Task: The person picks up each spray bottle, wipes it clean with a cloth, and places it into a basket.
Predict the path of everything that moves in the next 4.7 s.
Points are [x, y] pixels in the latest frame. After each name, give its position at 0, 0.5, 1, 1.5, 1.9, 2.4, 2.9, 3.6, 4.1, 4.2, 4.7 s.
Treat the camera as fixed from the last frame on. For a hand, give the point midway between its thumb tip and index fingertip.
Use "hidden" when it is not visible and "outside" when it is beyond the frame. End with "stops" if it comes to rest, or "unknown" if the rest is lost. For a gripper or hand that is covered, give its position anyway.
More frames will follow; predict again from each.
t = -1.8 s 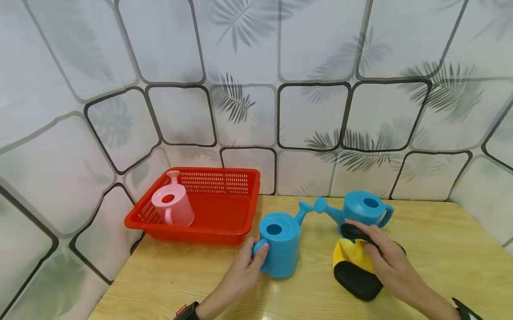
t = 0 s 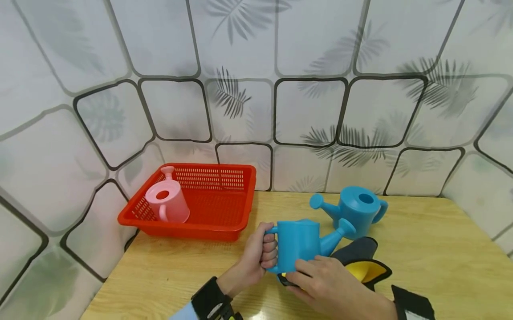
blue plastic watering can: [298, 246] [300, 263] [300, 264] [297, 261] [294, 260] [292, 251] [289, 251] [289, 253] [293, 263] stops
yellow and black cloth: [361, 265] [367, 263] [361, 272] [353, 275] [350, 278] [360, 256] [354, 259] [353, 259] [352, 270] [348, 274] [342, 281]
right hand: [286, 288] [288, 265] [298, 240] [301, 236] [298, 240] [298, 265] [295, 293] [300, 291] [299, 261] [299, 255] [307, 243]

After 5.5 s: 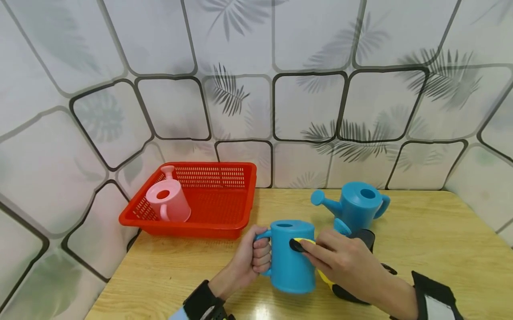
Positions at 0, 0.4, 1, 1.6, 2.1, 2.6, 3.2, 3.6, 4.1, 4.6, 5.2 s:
yellow and black cloth: [349, 271] [353, 256] [351, 259] [355, 256] [354, 264] [342, 278] [342, 276] [345, 275] [359, 254] [352, 260] [352, 260]
right hand: [302, 253] [300, 285] [303, 295] [304, 285] [309, 262] [316, 245] [316, 244] [316, 249] [312, 270] [311, 292] [312, 292]

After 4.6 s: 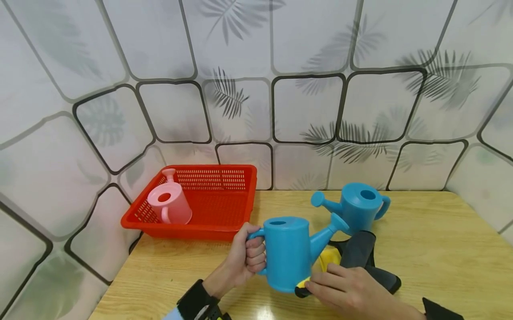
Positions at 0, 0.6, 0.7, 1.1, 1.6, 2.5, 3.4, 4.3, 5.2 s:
blue plastic watering can: [288, 253] [287, 253] [288, 256] [291, 259] [295, 265] [294, 265] [282, 244] [287, 250] [289, 258]
yellow and black cloth: [351, 260] [351, 260] [351, 260] [354, 257] [349, 268] [343, 274] [351, 264] [351, 263] [344, 273]
left hand: [254, 237] [253, 238] [254, 239] [257, 242] [260, 246] [260, 247] [246, 235] [251, 240] [253, 245]
right hand: [311, 292] [311, 292] [311, 291] [311, 283] [319, 261] [324, 246] [316, 271] [316, 268] [338, 240]

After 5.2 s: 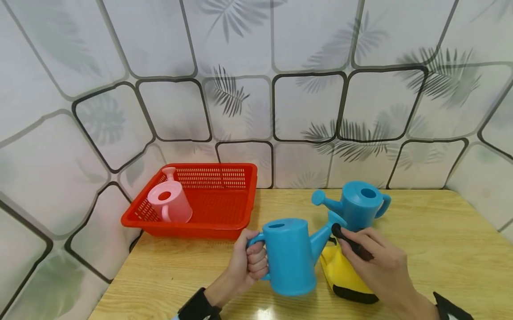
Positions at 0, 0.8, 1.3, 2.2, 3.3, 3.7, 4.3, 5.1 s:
blue plastic watering can: [289, 257] [294, 260] [291, 256] [292, 261] [282, 217] stops
yellow and black cloth: [345, 271] [343, 274] [353, 262] [343, 274] [338, 265] [336, 265] [336, 267] [349, 252]
left hand: [254, 244] [257, 245] [255, 243] [257, 249] [249, 222] stops
right hand: [339, 239] [332, 244] [319, 258] [329, 247] [331, 229] [320, 232] [313, 237] [290, 269]

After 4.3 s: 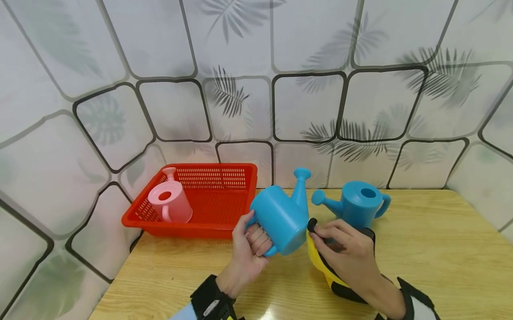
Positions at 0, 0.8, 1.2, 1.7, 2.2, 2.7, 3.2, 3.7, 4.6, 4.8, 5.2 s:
yellow and black cloth: [335, 267] [348, 251] [349, 252] [349, 252] [337, 264] [332, 268] [331, 269] [332, 270] [349, 254] stops
right hand: [312, 237] [289, 269] [289, 271] [296, 266] [309, 251] [320, 241] [318, 242] [315, 247] [293, 267] [288, 272] [284, 274]

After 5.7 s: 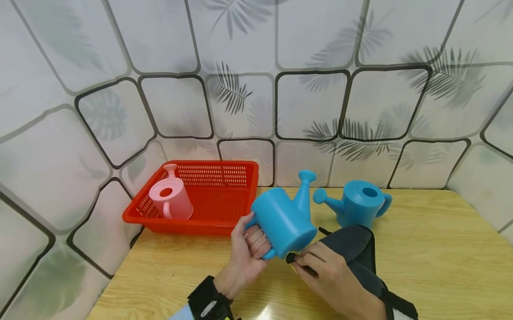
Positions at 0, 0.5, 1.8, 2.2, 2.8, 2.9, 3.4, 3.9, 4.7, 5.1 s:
blue plastic watering can: [284, 223] [282, 223] [285, 225] [282, 232] [294, 231] [298, 232] [297, 241] [295, 238] [300, 243] [295, 240]
yellow and black cloth: [351, 253] [336, 268] [352, 254] [334, 257] [373, 228] [367, 239] [370, 228] [371, 233] [380, 240] [383, 245]
left hand: [250, 225] [249, 226] [251, 227] [254, 229] [268, 242] [271, 243] [276, 249] stops
right hand: [294, 267] [313, 251] [297, 270] [335, 228] [338, 178] [318, 199] [293, 236] [295, 255] [308, 230] [308, 246]

